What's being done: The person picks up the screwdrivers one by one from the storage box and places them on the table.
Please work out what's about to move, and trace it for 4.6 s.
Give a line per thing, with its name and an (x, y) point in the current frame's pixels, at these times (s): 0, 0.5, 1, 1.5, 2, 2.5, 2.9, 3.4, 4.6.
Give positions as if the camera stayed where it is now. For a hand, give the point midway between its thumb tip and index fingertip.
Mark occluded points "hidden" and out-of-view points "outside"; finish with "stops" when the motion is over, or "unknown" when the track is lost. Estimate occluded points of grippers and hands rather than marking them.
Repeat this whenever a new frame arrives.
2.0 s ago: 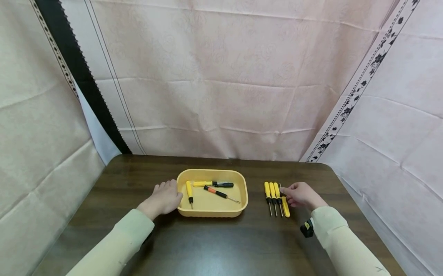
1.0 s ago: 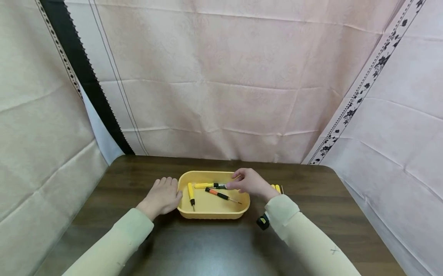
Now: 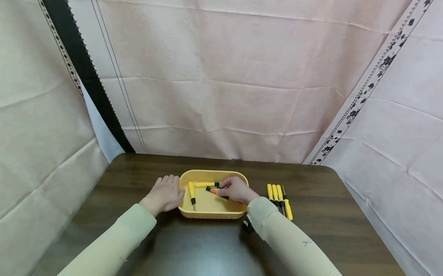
orange and black screwdriver: (221, 195) (221, 194) (221, 195) (221, 194) (220, 195) (220, 195) (222, 185) (239, 175) (291, 191)
right hand: (217, 191) (218, 196) (218, 196) (218, 197) (217, 196) (218, 195) (218, 184) (236, 175) (289, 189)

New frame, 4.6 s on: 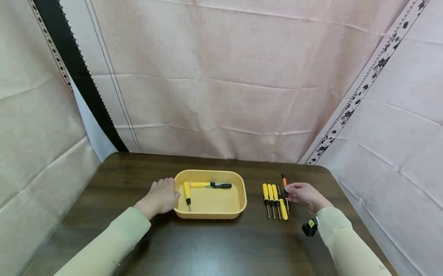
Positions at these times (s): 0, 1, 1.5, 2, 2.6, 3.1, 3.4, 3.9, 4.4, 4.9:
orange and black screwdriver: (286, 191) (289, 203) stops
right hand: (284, 189) (285, 201) (284, 200) (284, 199) (284, 199) (284, 199) (284, 198) (287, 194) (273, 173) (232, 173)

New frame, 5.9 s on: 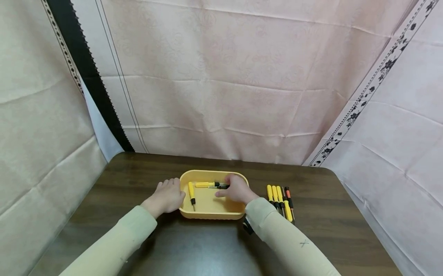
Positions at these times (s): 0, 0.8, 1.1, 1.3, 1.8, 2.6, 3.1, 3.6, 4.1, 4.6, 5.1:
black-handled screwdriver: (224, 187) (221, 193) (222, 194) (222, 196) (221, 198) (239, 180) (265, 182) (286, 189) (296, 201) (296, 206) (296, 209)
right hand: (219, 189) (219, 192) (219, 194) (219, 198) (220, 200) (236, 181) (263, 182) (284, 191) (293, 202) (295, 207) (294, 211)

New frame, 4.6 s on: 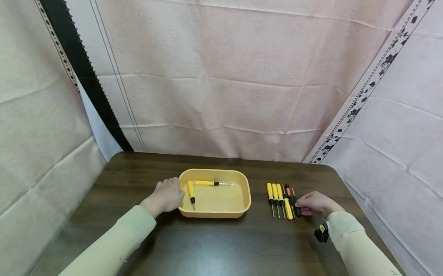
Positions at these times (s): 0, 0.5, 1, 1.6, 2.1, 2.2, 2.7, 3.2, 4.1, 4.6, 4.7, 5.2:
right hand: (296, 205) (295, 208) (295, 208) (295, 204) (290, 181) (286, 179) (266, 171) (243, 170) (211, 178) (207, 183) (206, 184) (204, 186)

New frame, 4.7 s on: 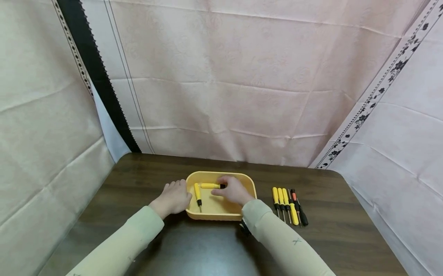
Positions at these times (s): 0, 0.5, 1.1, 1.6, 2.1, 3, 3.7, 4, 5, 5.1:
yellow-handled screwdriver: (217, 186) (216, 191) (223, 195) (222, 195) (222, 196) (222, 195) (242, 176) (255, 178) (300, 194) (302, 195)
right hand: (212, 186) (210, 189) (220, 195) (219, 195) (218, 197) (218, 196) (238, 175) (251, 176) (296, 189) (298, 192)

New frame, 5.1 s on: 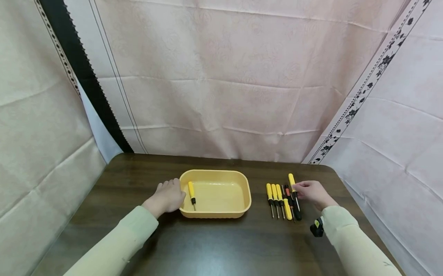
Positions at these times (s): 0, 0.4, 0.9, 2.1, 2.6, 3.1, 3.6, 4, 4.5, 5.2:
yellow-handled screwdriver: (294, 190) (298, 198) (297, 199) (299, 202) stops
right hand: (291, 187) (296, 196) (295, 198) (297, 197) (289, 178) (264, 172) (248, 172) (241, 172) (231, 173) (204, 188)

